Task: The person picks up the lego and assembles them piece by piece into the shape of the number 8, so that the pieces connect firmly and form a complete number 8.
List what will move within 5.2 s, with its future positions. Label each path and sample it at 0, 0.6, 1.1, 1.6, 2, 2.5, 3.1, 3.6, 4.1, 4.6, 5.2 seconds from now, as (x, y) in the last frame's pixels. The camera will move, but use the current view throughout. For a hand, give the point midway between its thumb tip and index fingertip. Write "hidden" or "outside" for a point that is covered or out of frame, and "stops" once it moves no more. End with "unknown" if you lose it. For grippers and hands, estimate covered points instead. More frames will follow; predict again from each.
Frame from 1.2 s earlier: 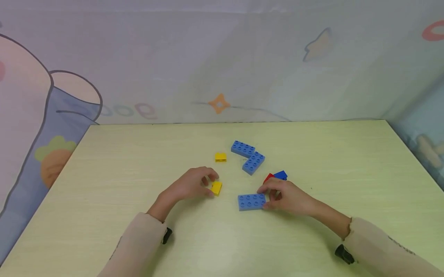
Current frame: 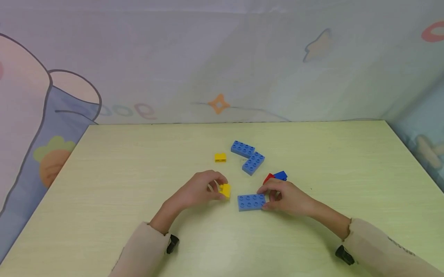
small yellow lego brick: (225, 190) (238, 197) (240, 197) stops
left hand: (224, 188) (238, 194) stops

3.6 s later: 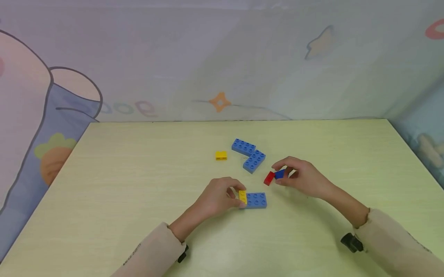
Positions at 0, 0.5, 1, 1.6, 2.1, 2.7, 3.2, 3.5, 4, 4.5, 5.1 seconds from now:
small dark blue lego brick: (280, 175) (281, 175) (281, 175) (281, 174) (281, 174) (281, 172) (283, 172) (284, 173) (283, 174) (281, 177) (265, 196)
right hand: (270, 174) (277, 173) (278, 175) (279, 173) (278, 174) (278, 172) (281, 169) (279, 171) (279, 172) (275, 176) (261, 193)

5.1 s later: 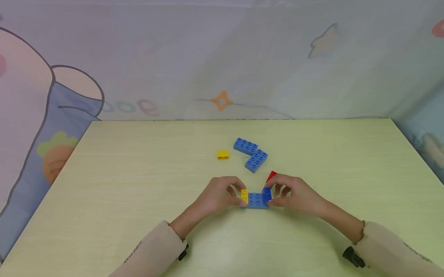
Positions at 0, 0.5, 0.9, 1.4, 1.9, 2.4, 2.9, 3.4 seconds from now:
right hand: (263, 193) (262, 196) (262, 195) (261, 195) (261, 196) (262, 196) (264, 179) (269, 161)

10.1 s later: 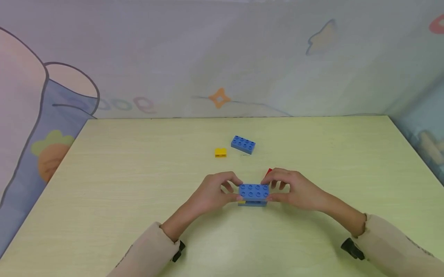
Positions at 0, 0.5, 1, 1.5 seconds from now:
right hand: (260, 188) (267, 169) (265, 173) (264, 174)

